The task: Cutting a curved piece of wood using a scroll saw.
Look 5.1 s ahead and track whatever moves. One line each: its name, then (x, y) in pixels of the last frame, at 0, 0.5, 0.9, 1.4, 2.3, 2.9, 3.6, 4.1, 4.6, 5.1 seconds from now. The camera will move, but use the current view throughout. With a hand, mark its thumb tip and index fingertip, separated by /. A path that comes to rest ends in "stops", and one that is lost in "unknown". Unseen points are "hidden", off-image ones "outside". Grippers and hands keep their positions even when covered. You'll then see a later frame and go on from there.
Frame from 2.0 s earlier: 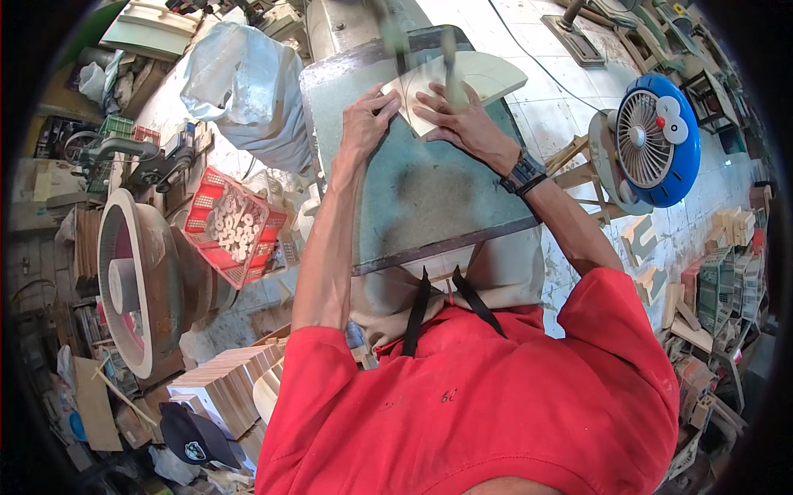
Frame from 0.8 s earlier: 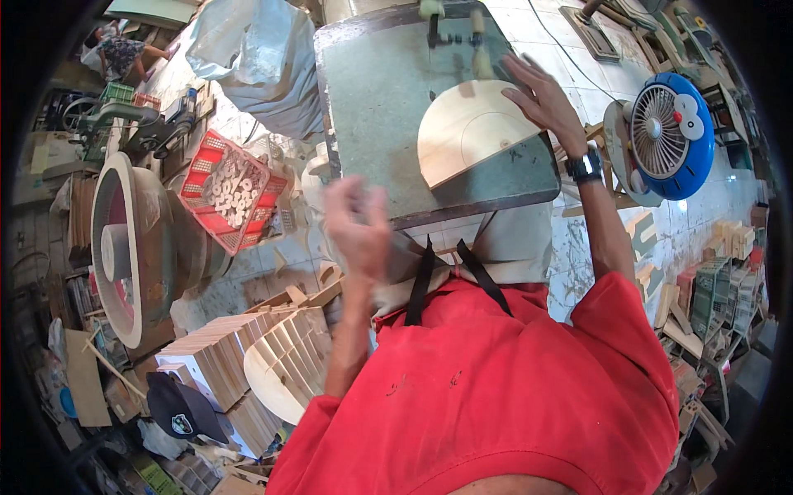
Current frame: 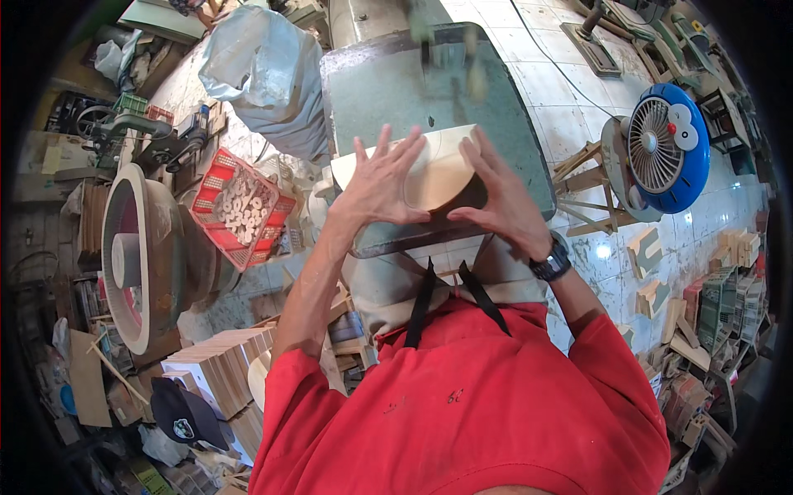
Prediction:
semicircular pale wooden board: (415, 167) (406, 153) (407, 152) (407, 151) (409, 150) (411, 149) (414, 149) (416, 148) (421, 146) (423, 144)
left hand: (418, 222)/(423, 142) (403, 200)/(412, 126) (402, 197)/(412, 124) (401, 198)/(412, 122) (398, 195)/(413, 127) (393, 196)/(416, 125) (406, 199)/(416, 125) (411, 199)/(416, 125) stops
right hand: (450, 211)/(463, 145) (427, 195)/(449, 131) (426, 191)/(449, 130) (426, 190)/(450, 128) (428, 202)/(447, 139) (430, 195)/(444, 136) (440, 191)/(446, 130) (446, 188)/(446, 128) (433, 196)/(444, 137) (434, 196)/(447, 133)

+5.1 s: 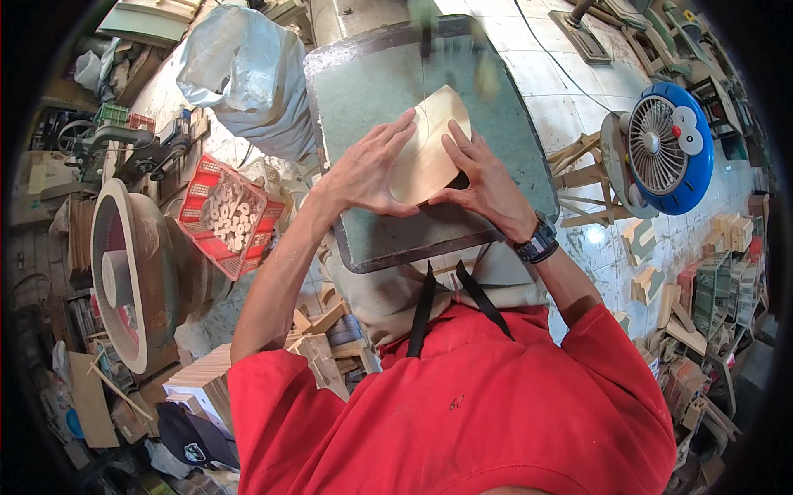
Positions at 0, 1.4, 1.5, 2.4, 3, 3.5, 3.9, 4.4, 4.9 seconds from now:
semicircular pale wooden board: (419, 148) (424, 143) (424, 143) (428, 138) (429, 136) (432, 135) (432, 132) (431, 130) (422, 136)
left hand: (412, 206)/(412, 126) (423, 200)/(412, 117) (424, 200)/(412, 116) (430, 198)/(409, 115) (434, 194)/(408, 113) (438, 190)/(408, 113) (440, 187)/(404, 111) (442, 184)/(404, 109) (419, 213)/(402, 116)
right hand: (433, 203)/(444, 136) (444, 192)/(445, 128) (444, 192)/(444, 127) (451, 185)/(442, 119) (454, 181)/(442, 115) (457, 180)/(441, 112) (458, 178)/(440, 111) (460, 179)/(444, 117) (445, 192)/(443, 133)

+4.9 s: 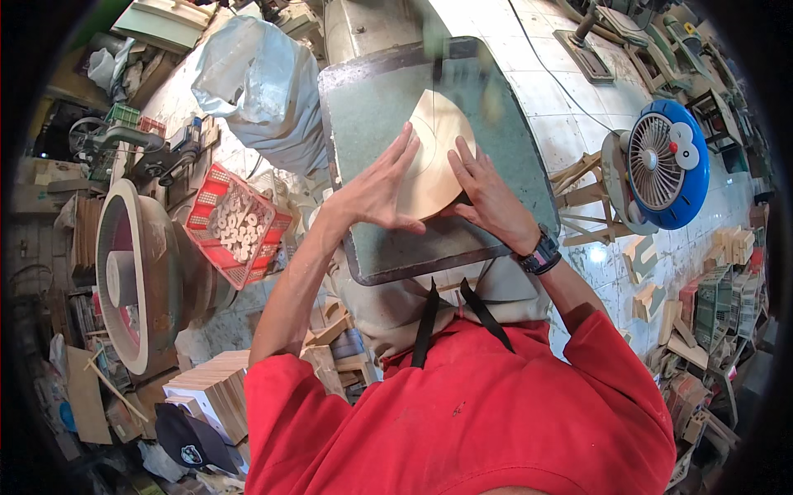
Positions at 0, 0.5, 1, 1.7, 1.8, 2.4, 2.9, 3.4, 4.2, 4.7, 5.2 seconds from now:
left hand: (425, 229)/(411, 135) (425, 216)/(417, 133) (432, 216)/(413, 134) (438, 211)/(413, 134) (438, 211)/(413, 134) (445, 206)/(412, 133) (452, 202)/(410, 135) (452, 196)/(406, 129) unknown
right hand: (451, 210)/(450, 152) (448, 207)/(448, 148) (454, 204)/(446, 145) (462, 197)/(447, 141) (462, 197)/(447, 141) (466, 193)/(448, 134) (453, 228)/(452, 160) (441, 215)/(449, 159) (454, 209)/(449, 152) (458, 205)/(448, 147) (456, 204)/(447, 146)

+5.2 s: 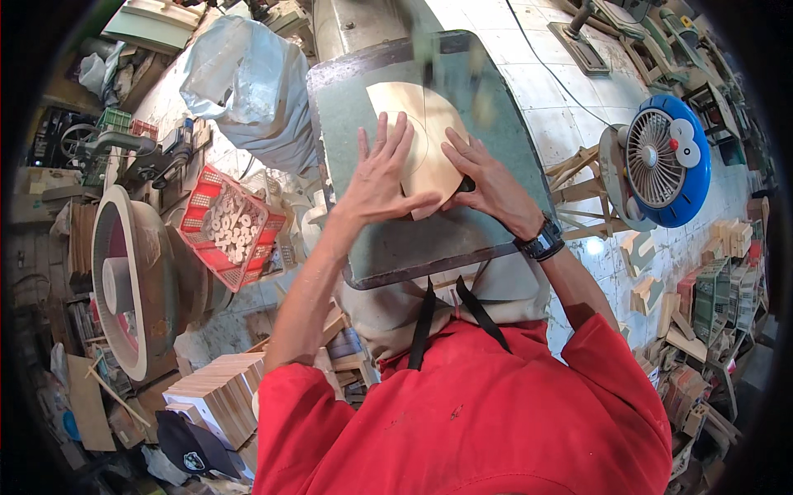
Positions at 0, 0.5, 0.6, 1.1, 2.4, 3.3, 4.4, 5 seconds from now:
semicircular pale wooden board: (421, 141) (421, 140) (425, 137) (423, 136) (420, 132) (417, 129) stops
left hand: (435, 195)/(397, 121) (417, 215)/(409, 127) (420, 214)/(411, 126) (404, 186)/(423, 114) (411, 179)/(417, 111) (416, 177)/(411, 107) (414, 169)/(408, 107) (416, 167)/(403, 104)
right hand: (451, 203)/(441, 144) (442, 219)/(440, 164) (425, 229)/(433, 174) (425, 218)/(433, 170) (435, 213)/(437, 160) (443, 208)/(436, 157) (450, 194)/(439, 154) (450, 190)/(440, 151)

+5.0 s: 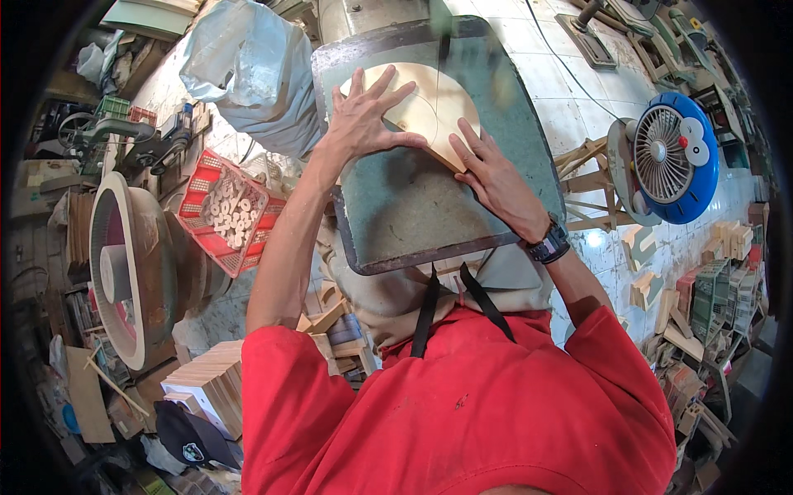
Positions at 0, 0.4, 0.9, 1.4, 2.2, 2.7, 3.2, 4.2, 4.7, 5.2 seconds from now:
semicircular pale wooden board: (421, 108) (418, 107) (418, 104) (416, 104) (415, 101) (411, 100) (412, 100) (410, 97) stops
left hand: (423, 151)/(411, 87) (425, 148)/(408, 87) (418, 144)/(407, 88) (418, 142)/(405, 86) (420, 141)/(400, 87) (413, 138)/(400, 84) (414, 137)/(396, 83) (417, 136)/(386, 83) stops
right hand: (458, 175)/(449, 135) (462, 172)/(449, 133) (462, 169)/(449, 134) (464, 162)/(449, 129) (470, 155)/(452, 126) (470, 151)/(450, 125) (474, 149)/(451, 120) (476, 141)/(449, 111) (472, 137)/(447, 108) (470, 136)/(445, 107)

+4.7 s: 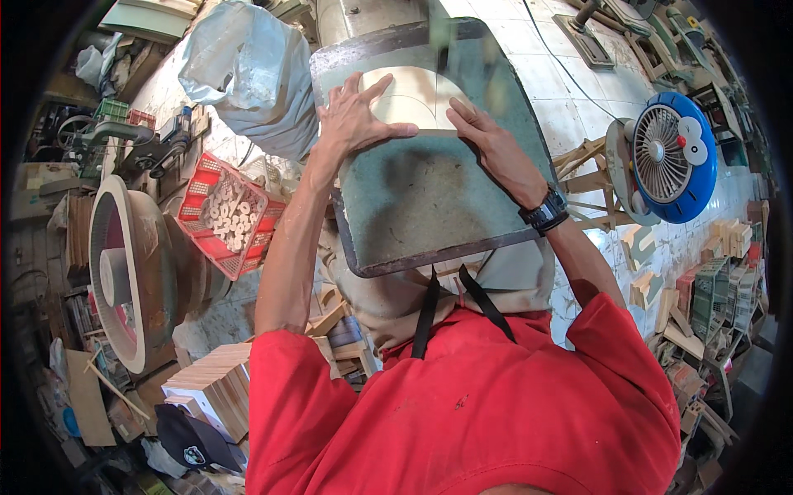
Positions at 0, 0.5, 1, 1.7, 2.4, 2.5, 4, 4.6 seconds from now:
semicircular pale wooden board: (404, 100) (402, 100) (400, 100) (397, 99) (395, 103) (395, 103) (390, 100) (373, 107)
left hand: (416, 139)/(385, 81) (415, 138)/(382, 83) (415, 136)/(380, 83) (416, 135)/(377, 83) (410, 140)/(403, 90) (408, 141)/(404, 91) (402, 138)/(403, 95) (385, 148)/(362, 92)
right hand: (471, 139)/(446, 110) (469, 138)/(444, 110) (466, 133)/(443, 107) (465, 127)/(441, 100) (457, 123)/(435, 99) (457, 123)/(434, 99) (458, 123)/(434, 102) (501, 120)/(486, 103)

